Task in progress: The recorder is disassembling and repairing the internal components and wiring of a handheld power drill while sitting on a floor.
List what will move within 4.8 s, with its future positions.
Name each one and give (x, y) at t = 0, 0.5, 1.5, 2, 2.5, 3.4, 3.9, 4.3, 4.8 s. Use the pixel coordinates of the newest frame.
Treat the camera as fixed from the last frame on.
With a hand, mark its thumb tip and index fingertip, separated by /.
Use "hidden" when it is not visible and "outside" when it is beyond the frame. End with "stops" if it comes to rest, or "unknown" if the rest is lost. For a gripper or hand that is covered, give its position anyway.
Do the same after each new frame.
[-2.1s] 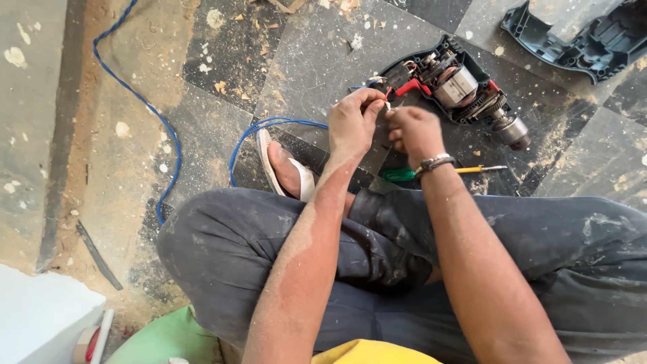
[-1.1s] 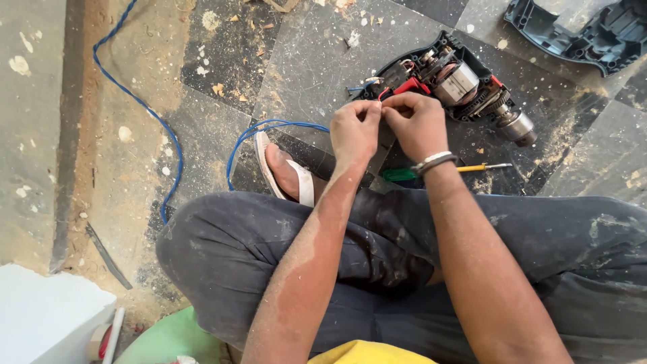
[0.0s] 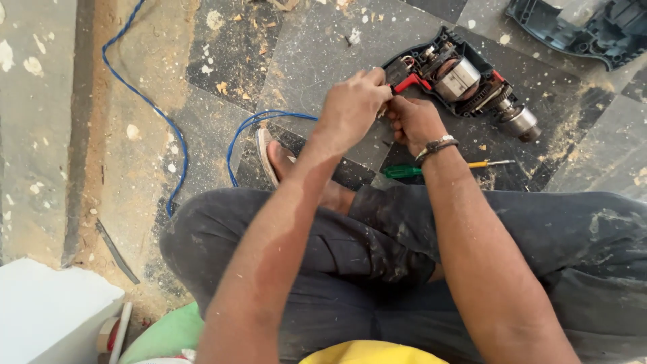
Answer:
left hand: (380, 99)/(381, 102) (381, 102)/(389, 96) (384, 98)/(384, 94) (388, 97)/(385, 95) (387, 95)/(387, 95) (383, 87)/(388, 85) (380, 111)/(373, 99) (378, 108)/(376, 102) (380, 107)/(380, 97)
right hand: (392, 100)/(389, 113) (395, 98)/(394, 114) (399, 114)/(400, 103) (395, 100)/(402, 104) (410, 101)/(403, 112) (402, 145)/(410, 144) (398, 95)/(387, 109) (393, 104)/(399, 109) (394, 104)/(399, 102)

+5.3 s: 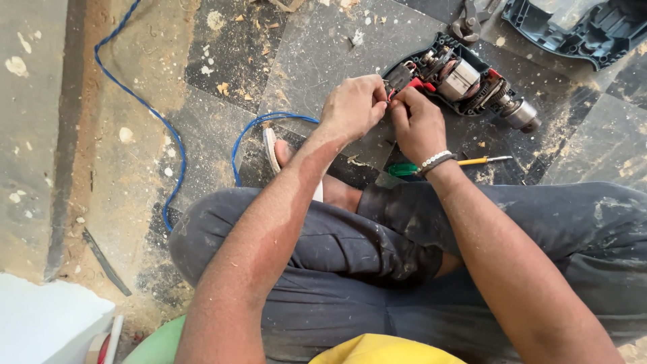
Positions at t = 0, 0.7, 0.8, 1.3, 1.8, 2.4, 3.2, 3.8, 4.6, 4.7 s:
blue electrical cable: (263, 117) (265, 119) (265, 122) (263, 126) (262, 113) (260, 124) (249, 118) (246, 125) (255, 135) (254, 131)
left hand: (385, 105)/(381, 98) (387, 97)/(386, 91) (386, 96)/(388, 91) (389, 99)/(387, 96) (382, 95)/(380, 96) (382, 99)/(380, 103) (382, 101)/(378, 99) (383, 100)/(376, 94) (372, 100)/(367, 106) (374, 95)/(372, 95)
right hand: (395, 101)/(396, 101) (400, 99)/(401, 94) (398, 98)/(399, 92) (402, 96)/(399, 105) (397, 97)/(391, 107) (388, 100)/(398, 100) (387, 104)/(391, 98) (382, 101)/(383, 96) (379, 101)/(389, 105) (383, 99)/(386, 95)

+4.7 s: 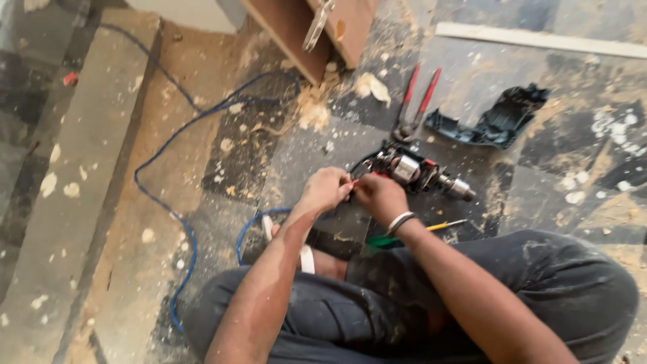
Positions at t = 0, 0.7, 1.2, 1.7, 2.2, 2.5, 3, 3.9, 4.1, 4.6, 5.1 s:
blue electrical cable: (260, 215) (258, 208) (267, 209) (271, 197) (275, 206) (271, 206) (271, 215) (268, 215) (267, 213) (249, 220) (260, 208)
left hand: (351, 187)/(349, 187) (354, 188)/(351, 184) (351, 187)/(352, 187) (364, 186)/(360, 185) (365, 185)/(365, 188) (366, 194)/(365, 196) (353, 188)/(353, 187) (354, 192)/(355, 190) (353, 190)/(354, 189) (334, 175)/(336, 180) (340, 166)/(343, 174)
right hand: (357, 189)/(360, 186) (355, 182)/(356, 188) (361, 177)/(364, 185) (369, 181)/(369, 187) (371, 180)/(371, 184) (371, 180)/(371, 187) (375, 174)/(370, 181) (371, 185)/(371, 188) (382, 177)/(381, 180) (371, 168)/(373, 171) (353, 170)/(351, 166)

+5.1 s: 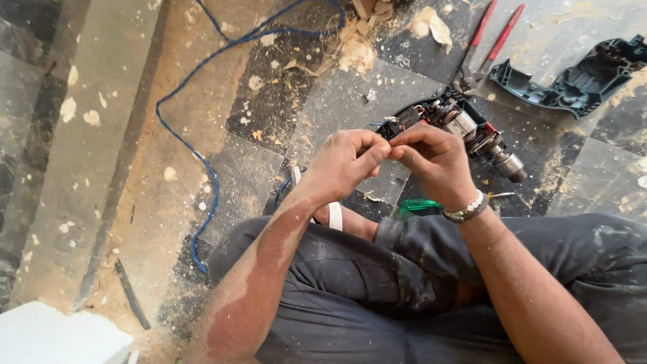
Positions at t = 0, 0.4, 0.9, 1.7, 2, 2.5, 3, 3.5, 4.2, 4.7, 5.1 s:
blue electrical cable: (283, 188) (286, 178) (284, 170) (309, 197) (307, 196) (308, 195) (310, 191) (314, 191) (314, 194) (303, 187) (307, 193)
red-handled pincers: (484, 54) (484, 54) (484, 54) (484, 54) (484, 54) (484, 54) (484, 54) (484, 54) (500, 98) (515, 95) (515, 95)
left hand: (385, 147)/(385, 156) (391, 151)/(393, 165) (357, 139)/(364, 135) (430, 172)/(416, 176) (427, 203)/(419, 205) (420, 203)/(407, 218) (446, 189)/(440, 177) (429, 179)/(439, 178) (427, 167)/(437, 169) (443, 177)/(451, 184) (434, 186)/(440, 195)
right hand: (397, 151)/(394, 145) (418, 139)/(409, 146) (510, 85)/(473, 61) (478, 140)/(464, 135) (447, 167)/(435, 170) (448, 194)/(439, 193) (436, 175)/(441, 181) (478, 130)/(474, 119) (523, 105)/(503, 79) (443, 159)/(432, 156) (471, 153)/(464, 149)

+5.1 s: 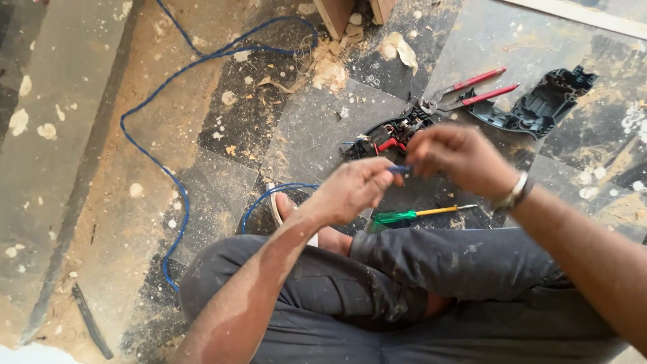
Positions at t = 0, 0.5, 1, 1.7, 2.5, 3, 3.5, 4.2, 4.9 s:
blue electrical cable: (274, 189) (259, 196) (177, 221) (291, 189) (300, 166) (287, 164) (284, 164) (291, 165) (305, 172)
red-handled pincers: (461, 94) (444, 117) (508, 55) (453, 177) (459, 169) (429, 190) (425, 195) (423, 205) (418, 208)
left hand: (390, 177)/(397, 185) (349, 137)/(364, 152) (327, 129)/(349, 139) (409, 165)/(412, 172) (395, 166)/(391, 192) (391, 179)/(383, 202) (392, 180)/(384, 201) (424, 222)/(401, 196) (410, 220)/(394, 188)
right hand: (424, 146)/(418, 142) (457, 132)/(448, 101) (504, 96)/(491, 91) (435, 192)/(418, 188) (464, 197)/(436, 171) (453, 208)/(418, 190) (453, 215)/(422, 209) (428, 222)/(419, 195) (422, 222)/(424, 207)

